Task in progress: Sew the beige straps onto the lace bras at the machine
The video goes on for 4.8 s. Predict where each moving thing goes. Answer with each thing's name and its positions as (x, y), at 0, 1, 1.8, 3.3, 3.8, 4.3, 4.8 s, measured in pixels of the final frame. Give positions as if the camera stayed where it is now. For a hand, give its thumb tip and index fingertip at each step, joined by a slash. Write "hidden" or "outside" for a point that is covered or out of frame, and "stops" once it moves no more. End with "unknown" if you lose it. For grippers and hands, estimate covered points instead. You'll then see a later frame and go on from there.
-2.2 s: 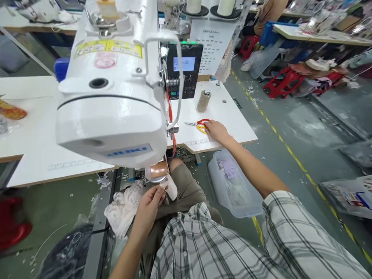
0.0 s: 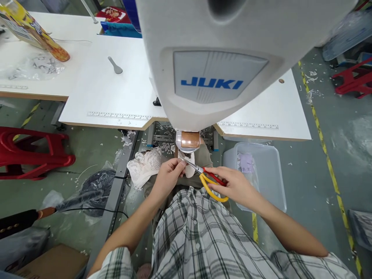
red and yellow scissors: (209, 180) (254, 99) stops
pale lace bra with beige strap: (188, 164) (214, 164) (183, 149) (181, 148) (183, 146) (184, 145) (188, 145)
left hand: (188, 161)/(184, 171) (191, 164)/(186, 157) (207, 174)/(199, 143) (194, 155)/(190, 133) (194, 155)/(191, 132) (198, 155)/(194, 132) (198, 155)/(177, 129)
right hand: (209, 181)/(202, 170) (223, 148)/(226, 153) (203, 135)/(206, 134) unknown

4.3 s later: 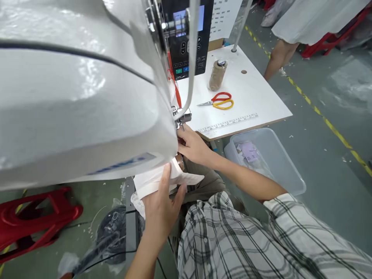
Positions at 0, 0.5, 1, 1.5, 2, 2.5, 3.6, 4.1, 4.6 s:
pale lace bra with beige strap: (163, 178) (168, 177) (169, 176) (171, 177) (202, 192) (203, 186) (203, 188) (213, 162) (188, 180)
left hand: (181, 182)/(169, 162) (181, 182)/(151, 165) (179, 181)/(150, 164) (182, 184)/(154, 166) (209, 213)/(194, 187) (200, 206)/(204, 202) (200, 205)/(187, 192) (177, 178)/(177, 169) (124, 212)/(129, 224)
right hand: (171, 142)/(171, 143) (188, 151)/(190, 152) (193, 158)/(195, 161) (189, 167)/(190, 163) (202, 179)/(203, 185) (204, 201)/(206, 203) (198, 181)/(198, 185) unknown

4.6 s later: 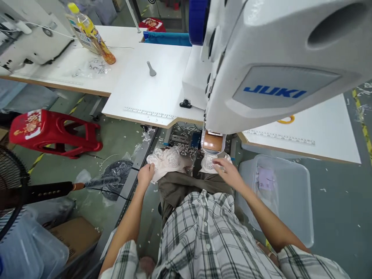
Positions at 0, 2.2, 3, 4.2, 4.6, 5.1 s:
pale lace bra with beige strap: (214, 164) (208, 177) (240, 177) (247, 176) (247, 175) (243, 173)
left hand: (151, 159)/(150, 171) (194, 166)/(202, 165) (229, 178)/(228, 182) (230, 171)/(229, 172) (226, 168)/(227, 172) (231, 172)/(237, 172)
right hand: (209, 162)/(209, 156) (230, 165)/(227, 164) (241, 175)/(237, 179) (234, 180)/(231, 185) (234, 176)/(227, 180) (238, 165)/(242, 175)

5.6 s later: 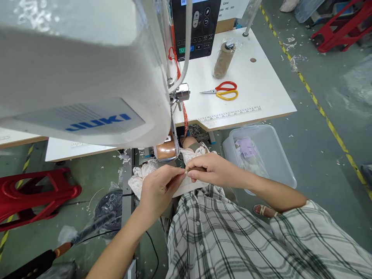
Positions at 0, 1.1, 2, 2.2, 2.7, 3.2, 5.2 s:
pale lace bra with beige strap: (192, 170) (176, 167) (181, 159) (182, 156) (182, 155) (185, 153) hidden
left hand: (182, 174)/(185, 172) (150, 165)/(165, 153) (160, 161)/(164, 149) (161, 158)/(163, 150) (160, 155)/(163, 151) (163, 154)/(165, 153) unknown
right hand: (188, 173)/(188, 180) (165, 150)/(172, 153) (175, 144)/(165, 140) (174, 140)/(165, 138) (172, 137)/(161, 135) (175, 136)/(164, 135) unknown

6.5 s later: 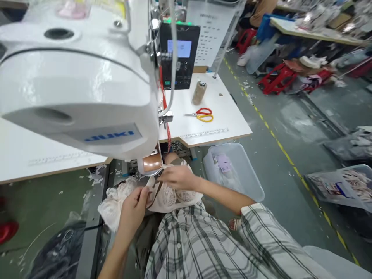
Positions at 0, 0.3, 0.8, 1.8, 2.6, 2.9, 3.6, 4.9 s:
red and yellow scissors: (201, 115) (199, 116) (189, 185) (161, 198) (170, 190) (192, 142) (189, 117) (189, 117)
pale lace bra with beige strap: (173, 194) (172, 191) (161, 195) (160, 188) (160, 186) (167, 186) (175, 188) (165, 167)
left hand: (147, 188)/(145, 203) (147, 193)/(144, 206) (131, 189)/(135, 193) (137, 186)/(138, 194) (132, 188)/(135, 188) (134, 189)/(136, 186) (169, 182)/(167, 195) (146, 164)/(144, 159)

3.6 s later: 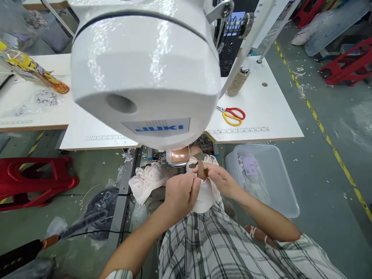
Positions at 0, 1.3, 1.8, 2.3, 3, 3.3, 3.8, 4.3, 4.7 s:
pale lace bra with beige strap: (203, 186) (193, 161) (194, 163) (194, 161) (195, 161) (192, 161) (187, 162) (185, 168) (195, 173)
left hand: (197, 178)/(194, 190) (176, 155)/(173, 150) (176, 157)/(174, 150) (177, 156)/(176, 153) (175, 157)/(176, 156) (170, 156)/(171, 157) (165, 157)/(169, 157) (167, 160)/(171, 157) (191, 185)/(186, 175)
right hand: (205, 174)/(192, 173) (183, 132)/(181, 133) (182, 132)/(180, 132) (182, 132)/(182, 133) (187, 136)/(185, 136) (188, 142)/(190, 141) (185, 145)/(188, 143) (188, 156)/(190, 149) (193, 187)/(193, 187)

